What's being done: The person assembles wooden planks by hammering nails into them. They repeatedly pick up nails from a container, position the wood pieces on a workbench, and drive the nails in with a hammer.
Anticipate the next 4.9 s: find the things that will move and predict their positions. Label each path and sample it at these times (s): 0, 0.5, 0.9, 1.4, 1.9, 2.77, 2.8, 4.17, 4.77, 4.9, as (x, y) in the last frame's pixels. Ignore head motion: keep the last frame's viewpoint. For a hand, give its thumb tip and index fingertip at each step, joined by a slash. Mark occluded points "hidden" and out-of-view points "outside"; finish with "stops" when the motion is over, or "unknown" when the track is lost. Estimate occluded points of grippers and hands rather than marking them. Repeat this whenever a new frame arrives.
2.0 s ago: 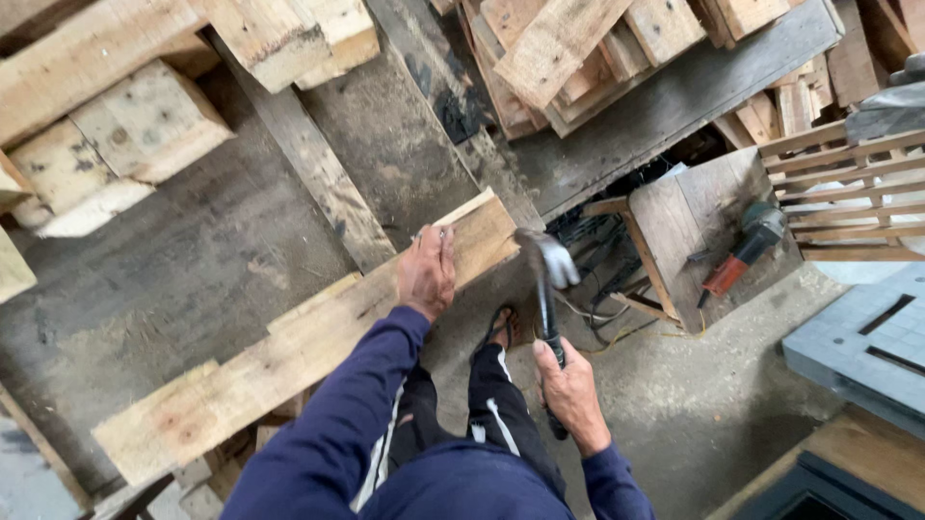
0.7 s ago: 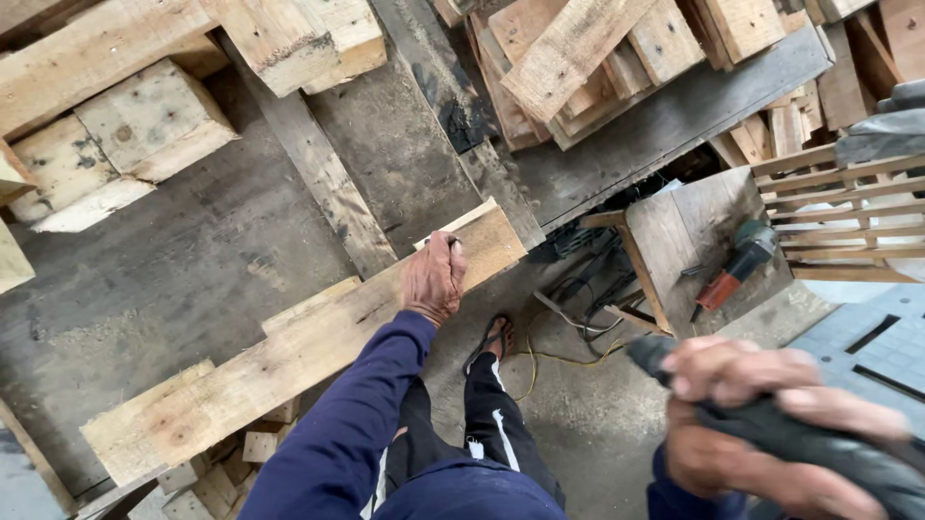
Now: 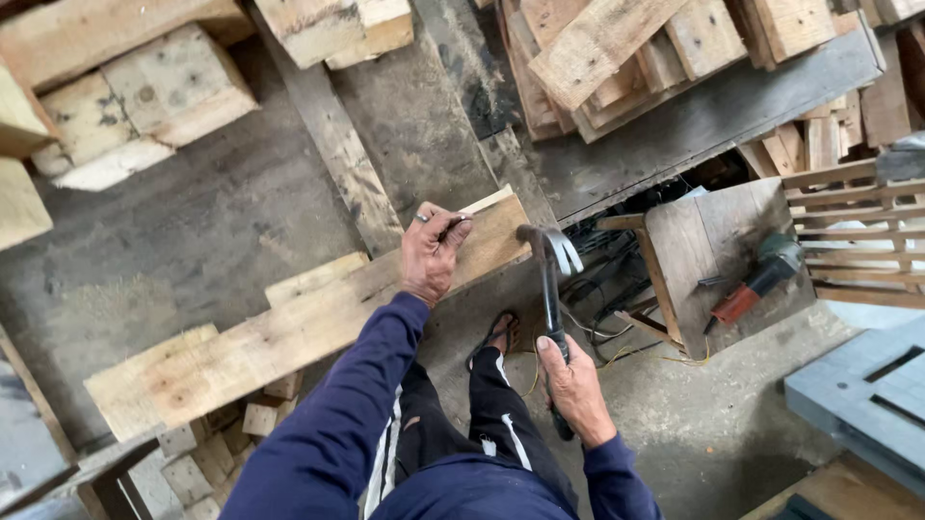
claw hammer with black grip: (552, 308) (538, 320) (525, 313) (529, 312) (553, 296) (512, 308) (517, 304) (277, 212) stops
long pale wooden plank: (321, 322) (333, 313) (312, 318) (294, 319) (309, 317) (308, 320) (305, 318) (298, 330) (275, 337) (281, 344)
yellowish wooden block: (150, 360) (150, 360) (150, 360) (150, 360) (150, 360) (150, 360) (150, 360) (162, 383) (202, 349) (221, 346)
handful of dark nails: (452, 224) (462, 231) (459, 239) (404, 217) (410, 219) (400, 212) (394, 209) hidden hidden hidden
left hand: (469, 220)/(467, 213) (473, 231)/(473, 220) (472, 242)/(473, 233) (402, 211)/(400, 200) (401, 212)/(404, 205) (398, 215)/(400, 204) (397, 215)/(400, 204) (68, 420)/(61, 397) (72, 419)/(97, 380) (85, 449)/(53, 395)
right hand: (541, 341)/(543, 358) (531, 351)/(536, 362) (524, 353)/(526, 361) (528, 343)/(528, 348) (548, 330)/(539, 351) (520, 349)/(522, 355) (511, 344)/(514, 364) (239, 443)/(234, 397) (221, 404)/(172, 372) (215, 415)/(182, 358)

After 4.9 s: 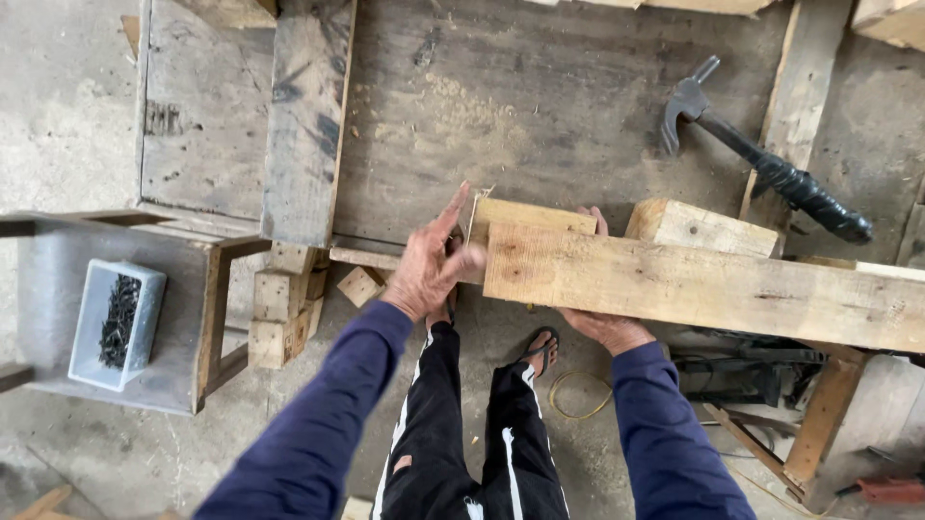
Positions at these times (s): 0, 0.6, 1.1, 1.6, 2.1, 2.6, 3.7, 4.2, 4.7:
long pale wooden plank: (715, 289) (698, 280) (704, 278) (706, 276) (711, 283) (719, 286) (702, 281) (710, 283) (712, 284)
yellowish wooden block: (532, 220) (546, 217) (553, 213) (545, 206) (549, 214) (551, 215) (559, 216) stops
left hand: (492, 252)/(465, 172) (472, 298)/(493, 200) (490, 265)/(478, 233) (486, 264)/(472, 231) (491, 265)/(476, 218) (487, 295)/(502, 203) (510, 306)/(498, 194) (490, 297)/(504, 194) (497, 304)/(491, 198)
right hand: (533, 289)/(558, 220) (549, 302)/(557, 248) (557, 295)/(558, 256) (559, 298)/(546, 284) (548, 302)/(559, 256) (559, 302)/(546, 280) (586, 303)/(580, 281) (569, 295)/(581, 276) (573, 294)/(583, 275)

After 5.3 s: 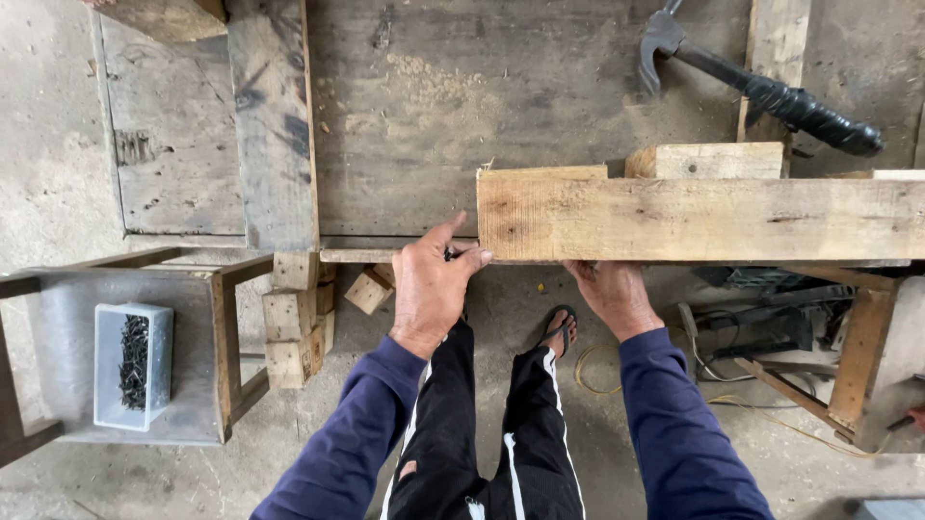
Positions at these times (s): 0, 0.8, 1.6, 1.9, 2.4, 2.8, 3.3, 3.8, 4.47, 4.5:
claw hammer with black grip: (753, 90) (753, 90) (753, 90) (761, 73) (770, 110) (656, 316) (627, 315) (625, 318) (658, 360) (669, 363)
long pale wooden plank: (705, 220) (719, 218) (772, 202) (772, 202) (772, 202) (775, 207) (777, 218) (769, 208) (759, 209) (758, 202)
yellowish wooden block: (543, 173) (549, 169) (590, 155) stops
handful of dark nails: (449, 253) (424, 256) (551, 288) (604, 219) (544, 215) (581, 201) (585, 190) (587, 207) (592, 219) (593, 211)
left hand: (485, 251)/(461, 209) (449, 238)/(441, 224) (548, 245)/(565, 239) (598, 186)/(600, 189) (584, 202)/(582, 211) (607, 203)/(603, 188) (616, 203)/(614, 190) (601, 222)/(607, 209) stops
right hand: (564, 252)/(580, 237) (567, 267)/(598, 239) (652, 264)/(667, 227) (755, 111)/(781, 73) (795, 156)/(809, 159) (638, 365)/(631, 361) (599, 356)/(591, 360) (595, 365)/(591, 365) (621, 404)/(617, 397) (626, 412)/(622, 402)

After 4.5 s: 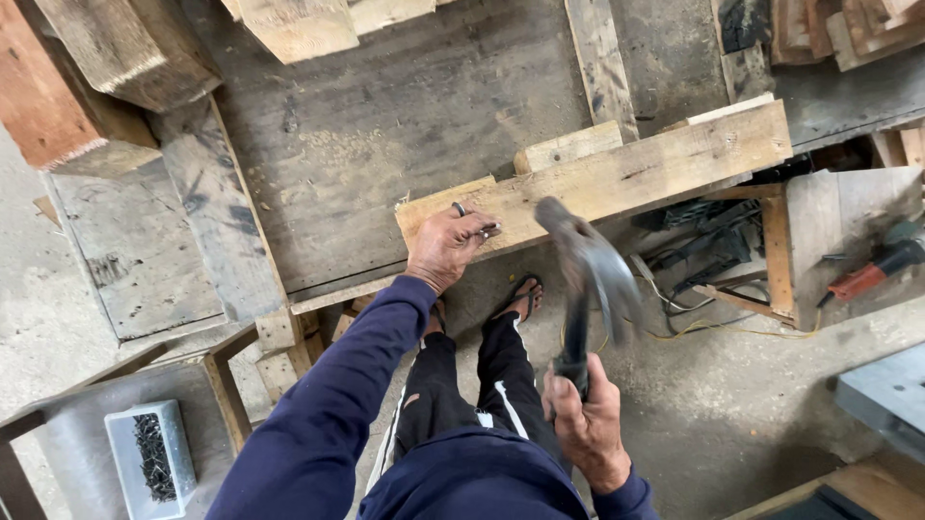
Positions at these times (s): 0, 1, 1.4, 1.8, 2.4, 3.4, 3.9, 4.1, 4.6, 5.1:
claw hammer with black grip: (575, 329) (574, 354) (574, 327) (579, 314) (577, 312) (882, 413) outside (559, 318) (561, 303) (557, 309)
long pale wooden plank: (601, 183) (604, 193) (606, 204) (602, 193) (596, 198) (588, 203) (589, 208) (590, 210) (602, 212) (602, 204)
yellowish wooden block: (448, 194) (478, 199) (477, 207) (458, 210) stops
handful of dark nails: (486, 230) hidden hidden hidden hidden hidden hidden hidden (395, 223) (430, 242)
left hand: (490, 238)/(498, 225) (454, 194)/(449, 183) (447, 206)/(443, 194) (354, 242)/(374, 250) (442, 200)/(433, 207) (436, 203)/(429, 206) (433, 204)/(422, 210) (431, 205)/(420, 211) (400, 220)/(403, 209) (445, 235)/(437, 227)
right hand: (554, 380)/(554, 373) (562, 390)/(556, 395) (574, 364)/(575, 374) (581, 350)/(583, 356) (582, 361)/(586, 370) (833, 424)/(747, 379) (873, 424)/(775, 366) (584, 347)/(582, 349) (563, 338)/(568, 349) (561, 349)/(564, 356)

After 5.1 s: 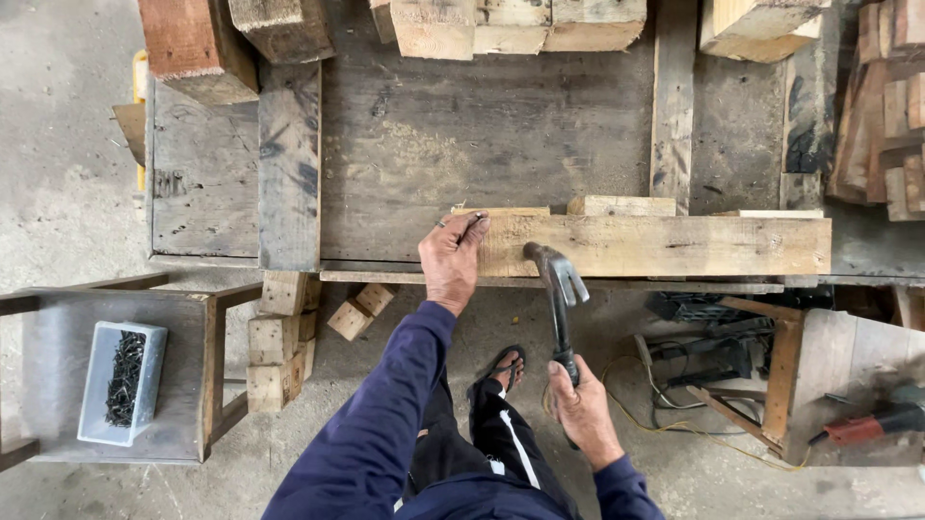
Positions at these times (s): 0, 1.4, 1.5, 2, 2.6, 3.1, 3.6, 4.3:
claw hammer with black grip: (561, 329) (535, 300) (575, 288) (553, 290) (540, 298) (695, 181) (703, 190) (727, 161)
long pale wooden plank: (636, 246) (620, 247) (628, 254) (630, 247) (638, 234) (635, 221) (614, 269) (602, 238)
pale wooden block: (623, 207) (623, 207) (623, 207) (623, 207) (623, 207) (623, 207) (623, 207) (599, 197)
handful of dark nails: (470, 225) (420, 211) (428, 215) (425, 211) (429, 200) hidden hidden hidden
left hand: (485, 224)/(480, 215) (428, 205)/(421, 208) (427, 203)/(420, 207) (426, 203)/(418, 208) (432, 198)/(428, 202) (532, 208)/(515, 185) (580, 304)/(558, 226) (568, 278)/(560, 207)
right hand: (552, 367)/(552, 376) (552, 344)/(544, 348) (570, 326)/(559, 330) (548, 323)/(544, 330) (524, 335)/(522, 350) (709, 226)/(733, 216) (736, 201)/(750, 176) (603, 201)/(594, 212)

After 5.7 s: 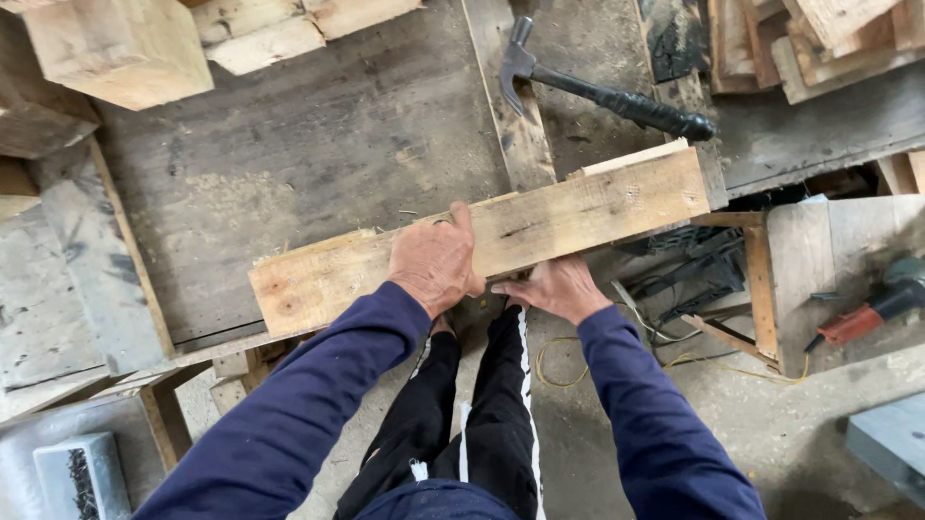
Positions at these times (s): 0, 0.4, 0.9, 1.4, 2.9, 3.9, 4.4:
long pale wooden plank: (488, 238) (485, 246) (472, 242) (470, 241) (460, 248) (444, 253) (378, 282)
pale wooden block: (494, 202) (483, 206) (475, 204) (477, 192) (446, 211) hidden hidden
left hand: (476, 283)/(451, 205) (482, 288)/(456, 200) (477, 286)/(449, 200) (491, 280)/(442, 188) (381, 305)/(349, 247) (399, 250)/(365, 209) (318, 258)/(309, 247)
right hand: (496, 292)/(517, 230) (491, 279)/(498, 211) (490, 276)/(505, 206) (495, 271)/(512, 223) (360, 321)/(377, 286) (393, 302)/(401, 268) (396, 295)/(405, 245)

